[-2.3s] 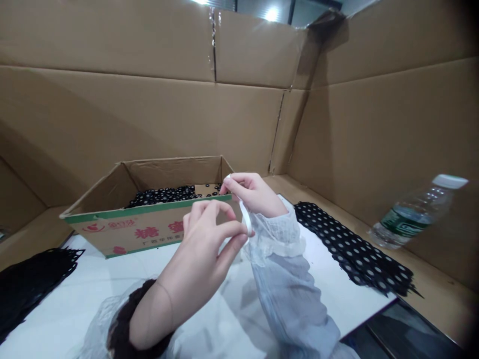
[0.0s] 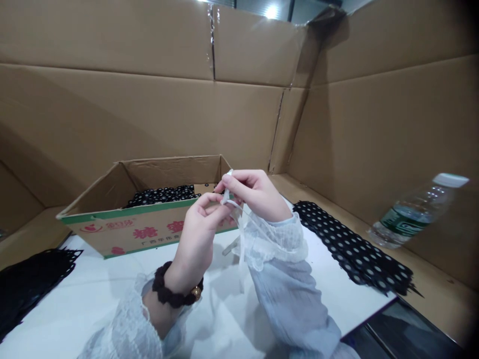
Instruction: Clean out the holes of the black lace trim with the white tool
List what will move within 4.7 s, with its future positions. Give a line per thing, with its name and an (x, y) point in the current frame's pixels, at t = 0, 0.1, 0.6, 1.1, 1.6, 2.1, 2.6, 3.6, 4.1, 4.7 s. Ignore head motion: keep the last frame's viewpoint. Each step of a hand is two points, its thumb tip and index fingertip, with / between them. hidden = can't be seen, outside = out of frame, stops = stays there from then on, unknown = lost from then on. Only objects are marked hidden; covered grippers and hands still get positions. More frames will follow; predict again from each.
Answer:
left hand: (235, 205)/(226, 203) (237, 204)/(226, 205) (240, 218)/(231, 218) (229, 258)/(230, 273) (235, 234)/(229, 247) (234, 204)/(239, 221) (236, 204)/(234, 210) (211, 197)/(203, 205) (206, 183)/(203, 199) (223, 181)/(222, 205)
right hand: (221, 175)/(219, 195) (225, 172)/(221, 193) (237, 170)/(250, 186) (274, 151)/(281, 172) (289, 145)/(290, 176) (255, 165)/(265, 181) (234, 160)/(248, 183) (200, 191)/(198, 192) (213, 163)/(218, 189) (236, 142)/(231, 164)

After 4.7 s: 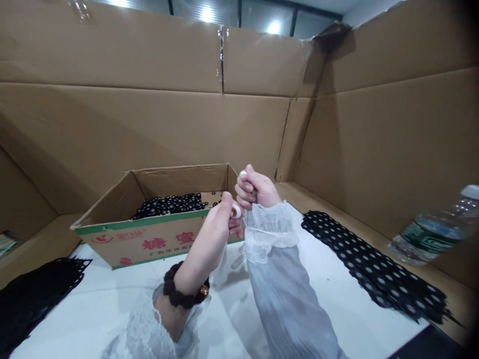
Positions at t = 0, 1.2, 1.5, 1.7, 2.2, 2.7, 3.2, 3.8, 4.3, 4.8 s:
left hand: (235, 194)/(234, 219) (246, 233)/(242, 244) (242, 244)/(234, 253) (243, 255)/(234, 263) (237, 205)/(253, 223) (253, 210)/(254, 203) (253, 210)/(250, 209) (256, 212)/(240, 204) (259, 211)/(268, 225) (267, 215)/(263, 221)
right hand: (249, 155)/(243, 177) (268, 161)/(252, 172) (305, 167)/(299, 180) (368, 181)/(375, 214) (238, 186)/(238, 181) (237, 198)/(236, 201) (247, 212)/(244, 214) (241, 210)/(251, 216) (253, 189)/(251, 202) (250, 189)/(250, 201)

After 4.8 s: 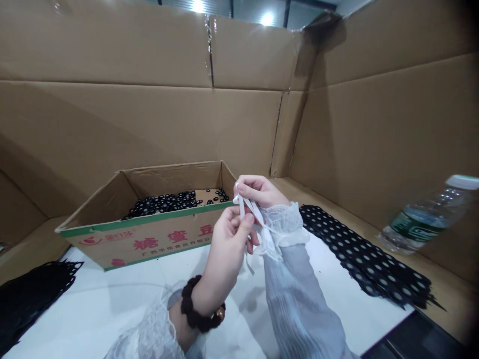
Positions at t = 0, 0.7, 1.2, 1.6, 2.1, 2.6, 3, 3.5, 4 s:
left hand: (255, 211)/(253, 218) (244, 206)/(248, 217) (242, 210)/(244, 224) (244, 212)/(249, 221) (253, 226)/(250, 230) (257, 225)/(256, 231) (262, 240)/(263, 243) (272, 257)/(269, 260) (267, 241)/(261, 251)
right hand: (238, 186)/(239, 198) (233, 185)/(233, 196) (241, 208)/(252, 217) (239, 212)/(249, 221) (242, 211)/(251, 222) (243, 197)/(248, 206) (249, 179)/(252, 195) (269, 159)/(265, 176) (267, 157)/(262, 177)

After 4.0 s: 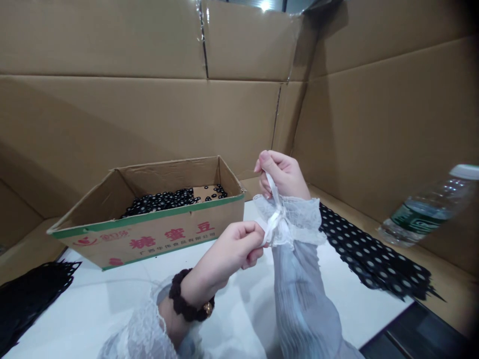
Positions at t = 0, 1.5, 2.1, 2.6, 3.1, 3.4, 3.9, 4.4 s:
left hand: (266, 238)/(260, 248) (257, 259)/(255, 268) (263, 228)/(259, 231) (262, 224)/(259, 227) (246, 213)/(242, 214) (236, 209)/(233, 208) (230, 202)/(239, 209) (262, 247)/(266, 237)
right hand: (264, 150)/(259, 171) (264, 147)/(259, 168) (239, 149)/(230, 174) (251, 143)/(240, 166) (238, 148)/(232, 172) (236, 150)/(229, 174) (246, 148)/(230, 177) (248, 149)/(234, 173)

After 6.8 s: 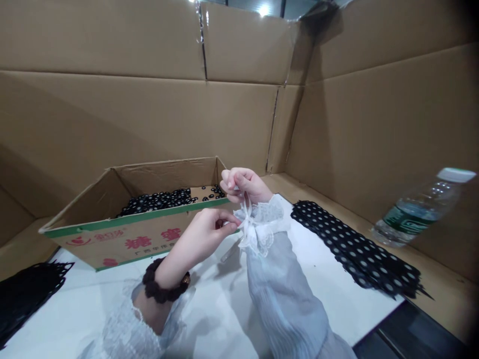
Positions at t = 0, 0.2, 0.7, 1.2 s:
left hand: (238, 225)/(243, 229) (237, 233)/(243, 241) (234, 247)/(238, 257) (236, 250)/(236, 263)
right hand: (238, 175)/(231, 190) (236, 171)/(231, 184) (233, 158)/(231, 171) (237, 154)/(234, 168)

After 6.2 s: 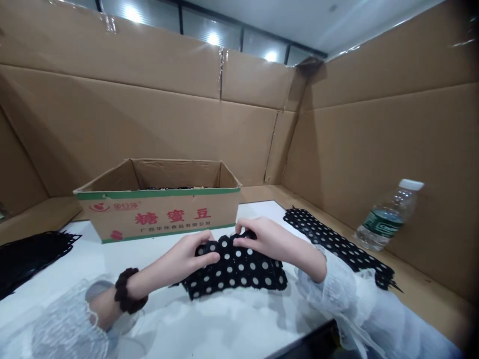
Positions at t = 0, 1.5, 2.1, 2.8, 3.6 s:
white pen-shaped tool: hidden (212, 232) (219, 246) (203, 253) (205, 267)
left hand: (220, 253)/(212, 252) (185, 262)/(194, 246) (186, 258)/(194, 245) (181, 272)/(181, 263) (181, 272)/(183, 266)
right hand: (234, 240)/(238, 234) (213, 223)/(217, 229) (203, 248)/(210, 248) (192, 254)/(197, 264) (190, 265)/(195, 273)

